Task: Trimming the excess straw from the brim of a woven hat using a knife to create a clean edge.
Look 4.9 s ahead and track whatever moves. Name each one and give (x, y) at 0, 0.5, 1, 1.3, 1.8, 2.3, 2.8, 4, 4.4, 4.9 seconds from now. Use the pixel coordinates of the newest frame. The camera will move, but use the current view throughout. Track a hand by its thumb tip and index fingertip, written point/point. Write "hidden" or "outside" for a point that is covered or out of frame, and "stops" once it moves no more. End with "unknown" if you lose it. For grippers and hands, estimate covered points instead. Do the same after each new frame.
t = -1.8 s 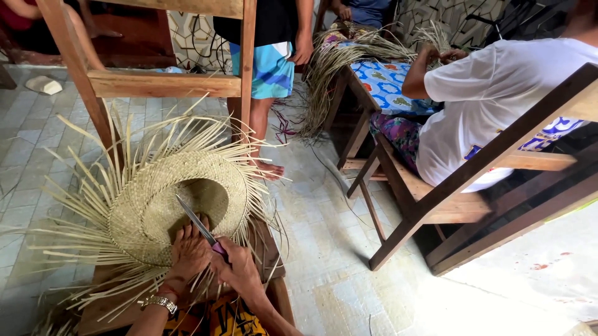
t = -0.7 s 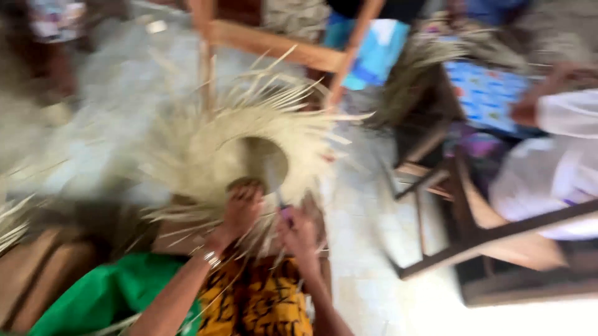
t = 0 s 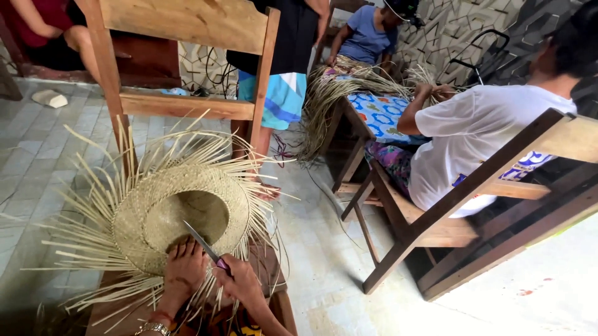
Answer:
woven straw hat: (181, 218) (178, 219) (183, 212) (183, 216) (180, 211) (177, 212) (172, 205) (174, 202) (183, 205) (201, 207)
purple-handled knife: (208, 250) (204, 252) (206, 250) (205, 255) (202, 254) (195, 261) (182, 276) (199, 250) (199, 242) (210, 241)
left hand: (206, 257)/(201, 243) (204, 257)/(199, 239) (207, 260)/(203, 251) (207, 260)/(200, 253) (199, 257)/(195, 245) (125, 283)/(121, 288) (142, 282)/(127, 285) (138, 291)/(129, 285) (139, 295)/(133, 294) (53, 265)/outside
right hand: (216, 269)/(215, 270) (212, 274)/(214, 274) (220, 271)/(220, 270) (212, 275)/(209, 270) (209, 275)/(205, 270) (203, 280)/(200, 274) (202, 287)/(194, 275) (206, 259)/(205, 244) (209, 249)/(208, 242) (206, 246)/(209, 239)

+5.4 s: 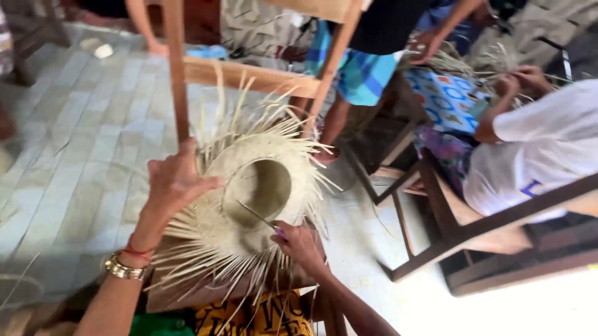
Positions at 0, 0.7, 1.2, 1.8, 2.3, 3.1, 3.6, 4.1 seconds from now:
woven straw hat: (252, 194) (232, 163) (280, 192) (252, 240) (245, 231) (231, 213) (239, 222) (238, 220)
purple-handled knife: (265, 221) (300, 252) (397, 254) (310, 276) (272, 275) (295, 188) (215, 269) (194, 272)
left hand: (227, 185)/(195, 148) (220, 114)/(206, 114) (292, 250)/(291, 246) outside (160, 254)/(175, 257) (238, 221)/(216, 196) (176, 266)/(170, 268) (180, 265)/(170, 271)
right hand: (272, 241)/(272, 228) (299, 275)/(292, 266) (380, 267)/(368, 257) (314, 301)/(314, 283) (280, 301)/(277, 288) (296, 197)/(293, 196) (236, 289)/(226, 265) (221, 299)/(205, 273)

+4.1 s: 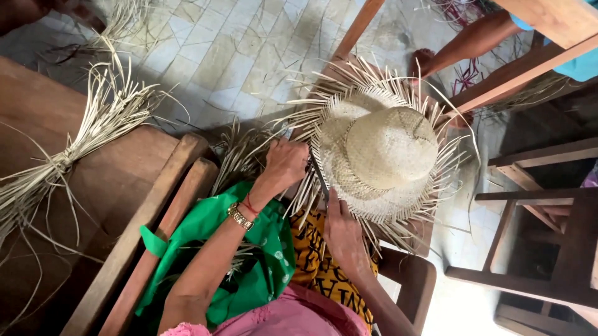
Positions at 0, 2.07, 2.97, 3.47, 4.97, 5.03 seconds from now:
woven straw hat: (378, 154) (399, 167) (397, 167) (395, 164) (391, 154) (391, 154)
purple-handled knife: (321, 181) (344, 203) (361, 210) (335, 208) (335, 216) (336, 214)
left hand: (304, 165)/(296, 166) (316, 208)/(309, 193) (321, 204)/(307, 192) (328, 206)/(307, 178) (312, 170)/(313, 177) (311, 169)/(312, 176)
right hand: (334, 218)/(332, 189) (351, 227)/(352, 226) (367, 238)/(369, 221) (347, 235)/(340, 208) (342, 232)/(336, 213) (341, 230)/(334, 211)

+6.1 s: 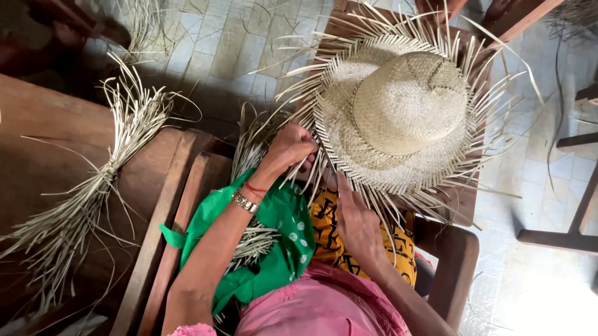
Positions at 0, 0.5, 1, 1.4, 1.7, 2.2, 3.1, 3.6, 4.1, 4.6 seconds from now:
purple-handled knife: (330, 164) (326, 160) (322, 157) (321, 155) (319, 156) (320, 156) (318, 155) (324, 168) stops
left hand: (315, 150)/(317, 152) (315, 147)/(317, 152) (314, 146)/(316, 155) (312, 147)/(315, 157) (315, 150)/(317, 153) (318, 138)/(319, 144) (275, 233)/(269, 235) (305, 185)/(300, 175) (321, 176)/(317, 177) (326, 172)/(323, 183)
right hand: (346, 205)/(342, 172) (338, 201)/(333, 164) (335, 196)/(329, 158) (332, 198)/(329, 158) (329, 194)/(327, 158) (334, 196)/(329, 159) (335, 193)/(326, 161) (346, 205)/(336, 176) (355, 205)/(341, 173) (351, 203)/(339, 171)

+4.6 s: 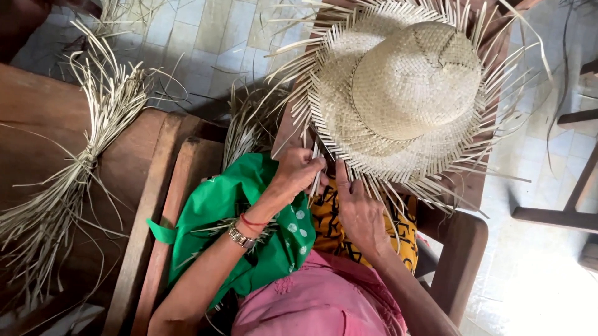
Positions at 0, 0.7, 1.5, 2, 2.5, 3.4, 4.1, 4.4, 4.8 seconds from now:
purple-handled knife: (329, 155) (328, 154) (330, 153) (327, 158) (356, 175) (352, 169) stops
small bunch of straw trimmings: (316, 175) (313, 149) (314, 146) (276, 216) hidden hidden hidden hidden hidden
small bunch of straw trimmings: hidden hidden hidden hidden hidden (336, 185) (336, 183) (334, 176) (333, 173)
left hand: (326, 161)/(322, 173) (317, 153)/(326, 163) (319, 147)/(323, 154) (261, 223)/(261, 231) (325, 190)/(322, 182) (344, 180)/(348, 184) (344, 182)/(349, 186) (337, 175)/(348, 185) (334, 175)/(344, 186)
right hand: (354, 194)/(341, 161) (352, 189)/(339, 154) (352, 188)/(339, 154) (353, 193)/(339, 164) (371, 200)/(367, 181) (380, 198)/(358, 172) stops

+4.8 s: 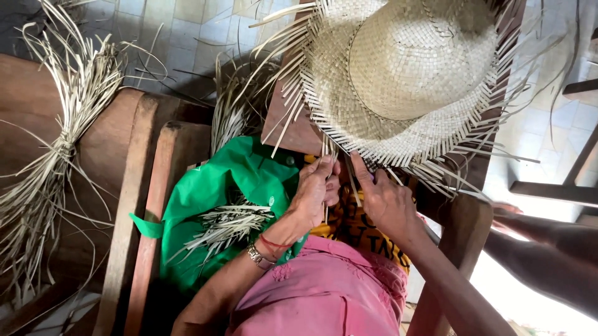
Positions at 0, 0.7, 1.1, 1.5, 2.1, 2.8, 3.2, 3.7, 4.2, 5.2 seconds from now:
woven straw hat: (404, 70) (398, 74) (398, 74) (398, 74) (394, 69) (380, 69) (381, 70) (381, 71) (383, 72) (378, 71)
purple-handled knife: (346, 151) (343, 153) (339, 155) (372, 158) (371, 161) (346, 167) (339, 162) (335, 161) (335, 161) (335, 153)
small bunch of straw trimmings: (328, 157) (316, 147) (239, 209) hidden hidden hidden hidden hidden hidden hidden
left hand: (329, 159)/(339, 171) (311, 145)/(310, 167) (228, 219)/(226, 219) (349, 191)/(343, 175) (360, 171)/(358, 177) (345, 166)/(340, 164) (341, 166)/(339, 159) (327, 163)/(334, 172) (324, 164)/(335, 173) (309, 152)/(309, 169)
right hand: (373, 183)/(352, 155) (373, 183)/(351, 154) (363, 186)/(349, 157) (387, 198)/(390, 169) (384, 192)/(384, 171) (372, 184)/(352, 167) (365, 181)/(345, 161) (362, 182)/(340, 161) (362, 181)/(340, 160) (365, 182)/(341, 156)

